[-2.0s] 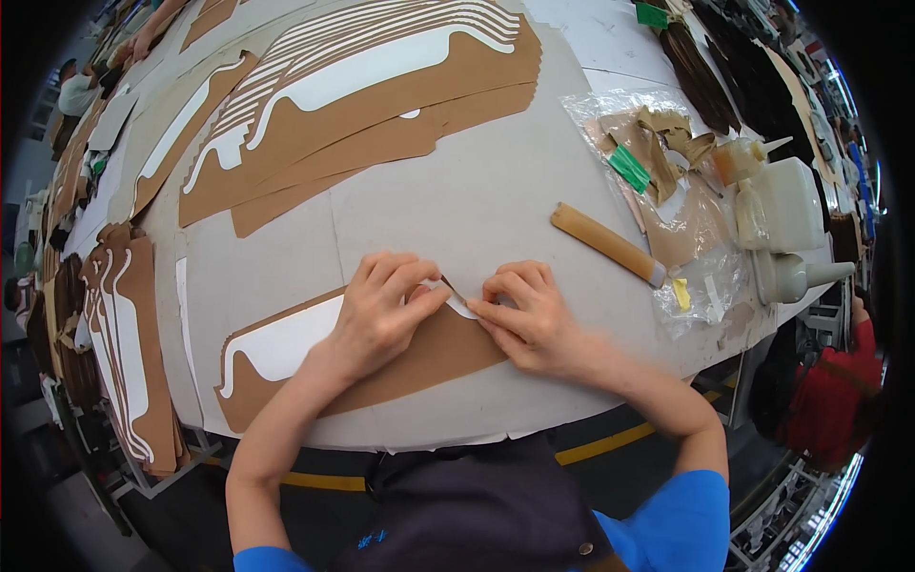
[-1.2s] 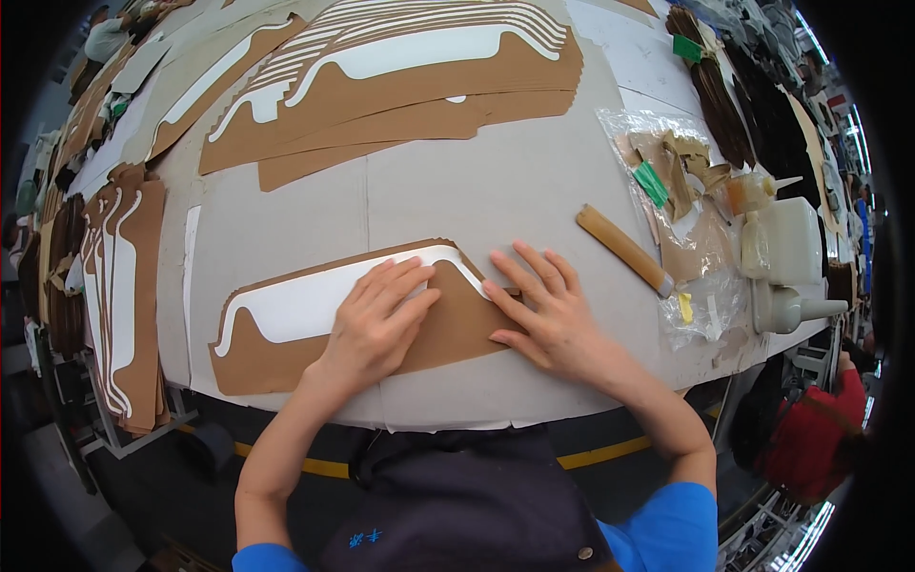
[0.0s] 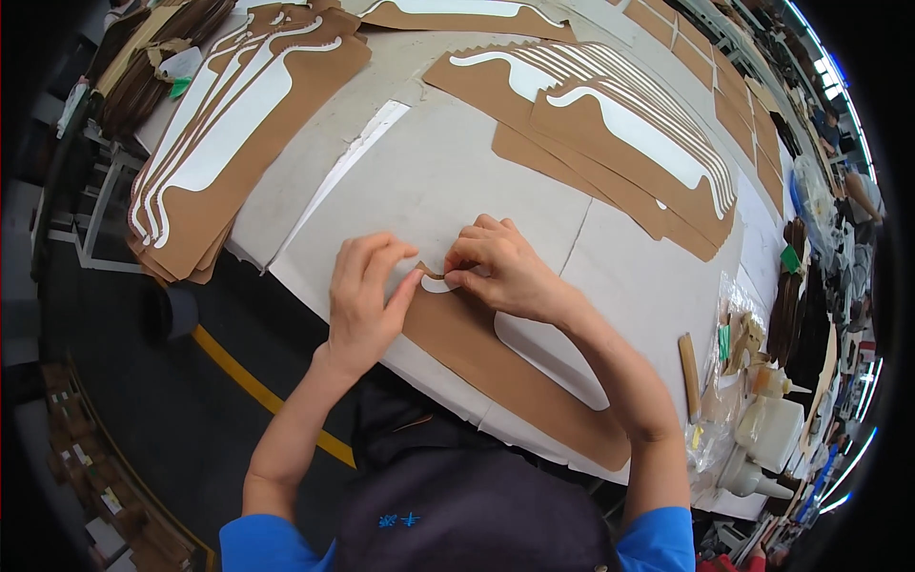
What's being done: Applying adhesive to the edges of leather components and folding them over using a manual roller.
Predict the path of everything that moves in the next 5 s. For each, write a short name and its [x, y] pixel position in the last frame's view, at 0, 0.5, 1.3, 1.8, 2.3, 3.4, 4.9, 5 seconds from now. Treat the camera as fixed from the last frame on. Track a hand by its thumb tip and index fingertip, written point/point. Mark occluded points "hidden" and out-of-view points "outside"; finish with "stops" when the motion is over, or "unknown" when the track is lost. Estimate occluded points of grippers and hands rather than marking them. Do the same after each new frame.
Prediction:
brown leather piece with white backing: [522, 350] [520, 360] [524, 358] [520, 357] [531, 358] [501, 338] [483, 348] [483, 349]
flat tan folding tool with gray tape: [691, 378] [691, 378] [691, 378] [691, 378] [691, 378] [645, 412] [644, 371] [644, 378]
left hand: [423, 283]/[417, 266] [428, 313]/[429, 283] [425, 313]/[431, 276] [426, 317]/[436, 285] [405, 285]/[417, 259] [564, 397]/[583, 377] [549, 414]/[558, 381] [549, 414]/[558, 381]
right hand: [456, 281]/[457, 279] [453, 286]/[444, 281] [473, 294]/[438, 283] [508, 291]/[459, 283] [535, 276]/[502, 246] [602, 421]/[607, 390] [603, 401]/[594, 382] [605, 406]/[596, 386]

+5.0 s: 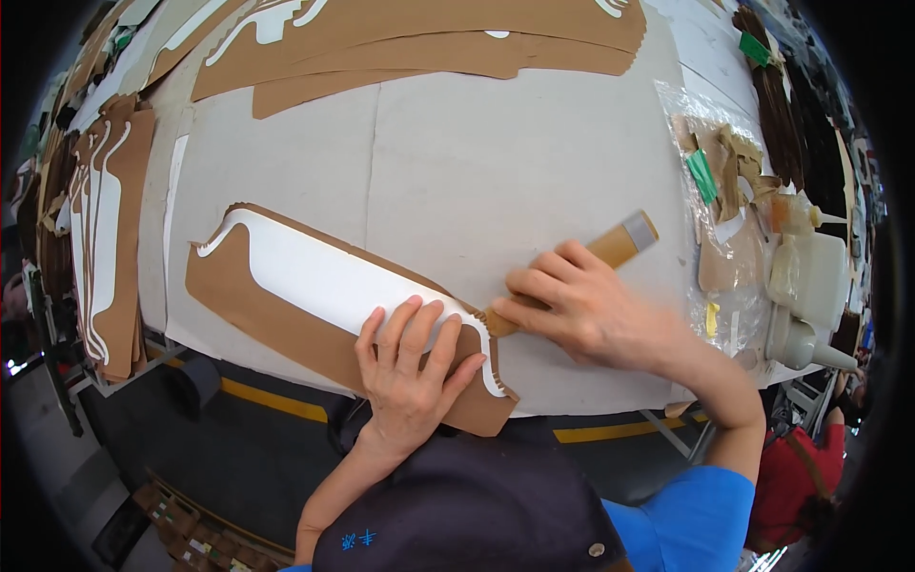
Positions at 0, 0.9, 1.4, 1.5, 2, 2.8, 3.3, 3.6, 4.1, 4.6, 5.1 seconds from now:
brown leather piece with white backing: [343, 317] [338, 313] [327, 315] [331, 315] [331, 315] [325, 308] [327, 309] [330, 310] [339, 305] [339, 307] [332, 312]
flat tan folding tool with gray tape: [572, 275] [513, 222] [538, 229] [552, 245] [547, 248] [477, 201] [527, 212] [536, 212] [522, 217] [526, 213] [549, 266]
left hand: [472, 355]/[453, 318] [420, 322]/[408, 295] [422, 340]/[420, 313] [431, 341]/[429, 313] [437, 339]/[433, 308] [419, 326]/[407, 292] [417, 326]/[410, 289] [420, 323]/[411, 293] [416, 326]/[423, 294] [441, 330]/[433, 291] [431, 333]/[431, 297]
right hand: [534, 328]/[505, 308] [486, 290]/[466, 283] [518, 289]/[481, 283] [531, 301]/[491, 292] [520, 307]/[483, 292] [478, 267]/[433, 271] [494, 235]/[482, 197] [430, 290]/[441, 281] [475, 265]/[491, 247] [501, 229]/[497, 213] [524, 297]/[489, 276]

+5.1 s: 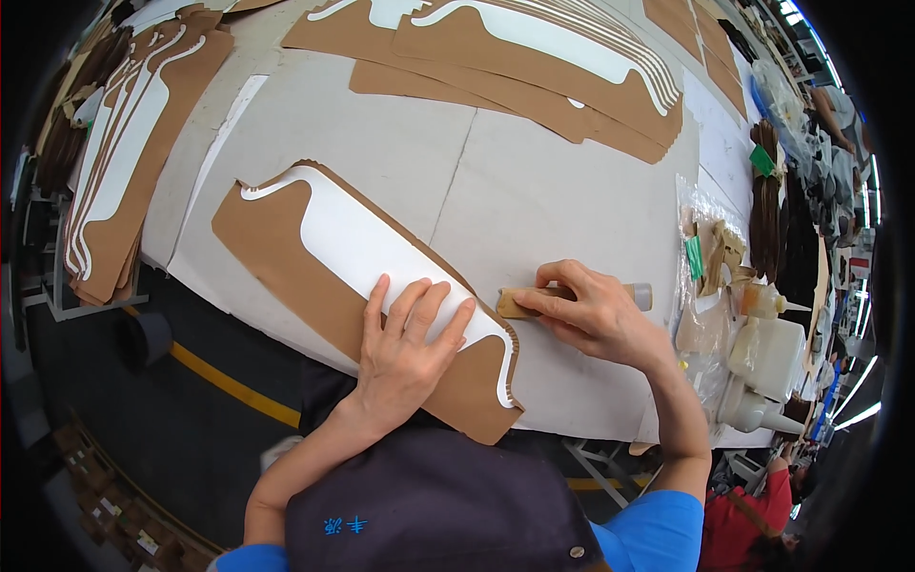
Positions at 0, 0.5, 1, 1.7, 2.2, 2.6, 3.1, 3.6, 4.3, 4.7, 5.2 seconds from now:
brown leather piece with white backing: [365, 297] [359, 298] [359, 296] [364, 294] [366, 297] [363, 289] [361, 286] [373, 330] [363, 325] [358, 321] [362, 328]
flat tan folding tool with gray tape: [575, 300] [571, 286] [552, 255] [520, 220] [474, 182] [411, 141] [348, 107] [355, 156] [319, 129] [285, 125] [342, 123]
left hand: [452, 339]/[467, 305] [450, 344]/[466, 306] [448, 341]/[462, 307] [425, 313]/[424, 281] [391, 284]/[389, 246] [370, 259]/[358, 220] [369, 246]/[328, 197] [389, 297]/[352, 250] [383, 297]/[346, 250] [376, 303]/[341, 259] [348, 286]/[323, 262]
right hand: [544, 323]/[523, 298] [533, 326]/[514, 308] [529, 308]/[496, 295] [495, 276]/[466, 269] [466, 247]/[423, 237] [426, 209]/[387, 201] [381, 173]/[348, 173] [398, 221]/[364, 218] [387, 203]/[349, 210] [348, 211]/[346, 212] [427, 178]/[395, 153]

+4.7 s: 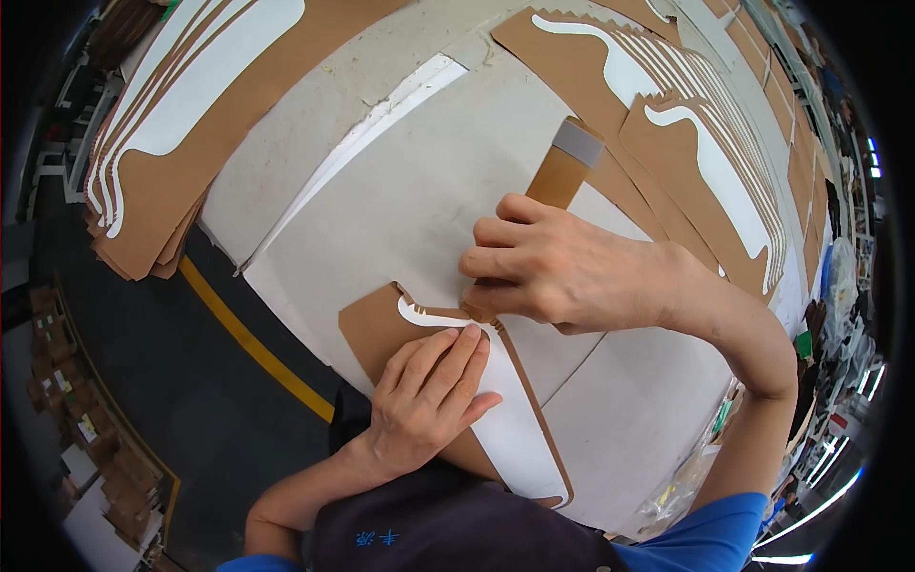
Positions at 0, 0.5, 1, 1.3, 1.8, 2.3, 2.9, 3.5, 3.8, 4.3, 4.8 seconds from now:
brown leather piece with white backing: [472, 408] [469, 411] [480, 412] [465, 360] [231, 59] [232, 68] stops
brown leather piece with white backing: [715, 200] [715, 200] [715, 200] [715, 200] [718, 211] [702, 199] [775, 199] [643, 408] [544, 378] [541, 364] [546, 371]
flat tan folding tool with gray tape: [535, 217] [629, 291] [681, 418] [683, 416] [683, 428] [683, 441] stops
left hand: [491, 392]/[480, 345] [469, 365]/[460, 342] [500, 352]/[520, 320] [429, 288]/[423, 266] [272, 69]/[276, 47] [635, 239]/[644, 229] [657, 207]/[670, 164] [663, 246]/[638, 308] [481, 329]/[507, 305] [621, 391]/[651, 373] [613, 398]/[617, 392]
right hand: [512, 302]/[510, 303] [598, 305]/[588, 270] [679, 412]/[694, 399] [681, 411]/[698, 397] [690, 247]/[692, 238] [646, 183]/[656, 178] [777, 245]/[776, 235] [580, 456]/[599, 450] [603, 375]/[643, 348] [615, 416]/[621, 397] [614, 406]/[620, 405]

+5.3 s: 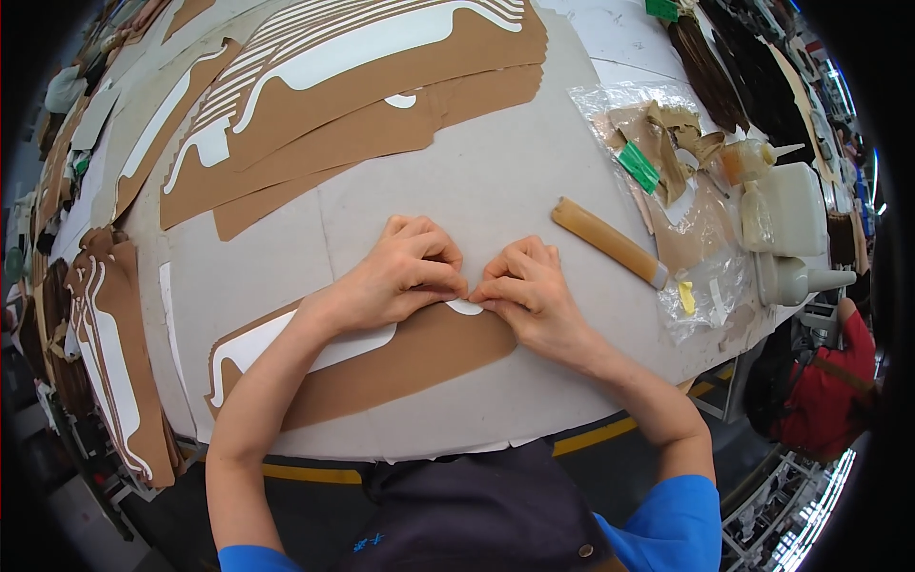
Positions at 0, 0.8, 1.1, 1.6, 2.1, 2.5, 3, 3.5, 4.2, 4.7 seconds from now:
brown leather piece with white backing: [357, 350] [346, 352] [332, 362] [281, 396] [249, 445] [257, 440] [250, 448] [244, 446] [236, 439] [228, 441]
left hand: [448, 301]/[455, 298] [425, 326]/[442, 302] [432, 318]/[438, 294] [382, 359]/[379, 334] [267, 401]/[237, 377] [259, 385]/[246, 375] [270, 396]/[246, 389] [271, 397]/[246, 387] stops
right hand: [489, 303]/[479, 300] [491, 322]/[468, 292] [490, 318]/[464, 286] [492, 333]/[464, 300] [580, 313]/[568, 310] [268, 357]/[245, 357] [264, 362]/[257, 362] [282, 350]/[263, 371] [286, 328]/[262, 352] [296, 343]/[254, 377]

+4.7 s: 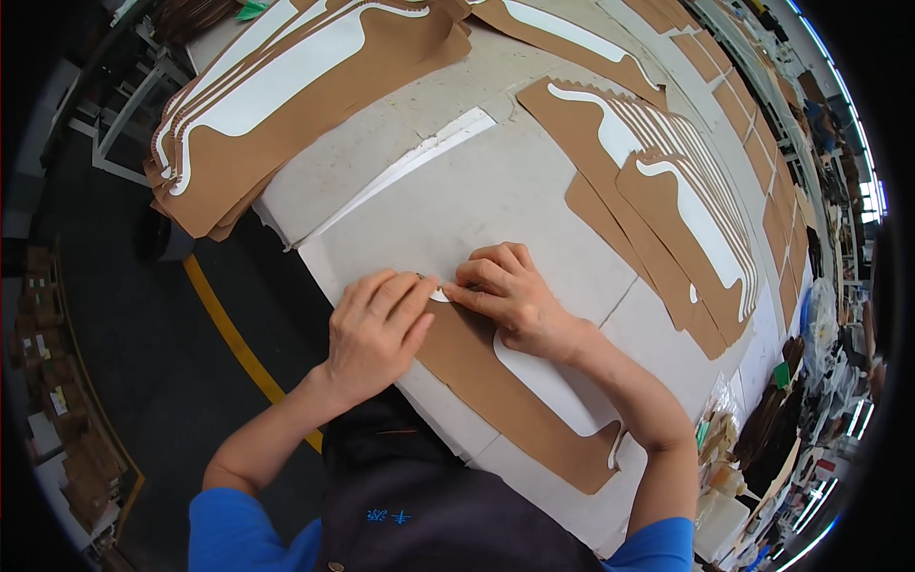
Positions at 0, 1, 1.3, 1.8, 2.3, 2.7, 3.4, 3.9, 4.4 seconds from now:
brown leather piece with white backing: [522, 383] [520, 378] [524, 386] [517, 379] [503, 399] stops
flat tan folding tool with gray tape: [666, 450] [666, 450] [666, 450] [649, 449] [621, 485] [625, 488] [641, 466] [644, 459] [649, 430]
left hand: [422, 313]/[433, 281] [413, 270]/[418, 266] [392, 267]/[399, 256] [565, 457]/[592, 441] [540, 468]/[566, 453] [540, 471]/[576, 452] [540, 472]/[574, 452] [540, 472]/[571, 450] [538, 472]/[565, 447]
right hand: [495, 311]/[444, 291] [467, 318]/[433, 284] [629, 349]/[636, 316] [634, 463]/[656, 445] [599, 491]/[607, 468] [583, 489]/[607, 468] [600, 473]/[616, 452] [606, 470]/[615, 451] [613, 451]/[614, 434]

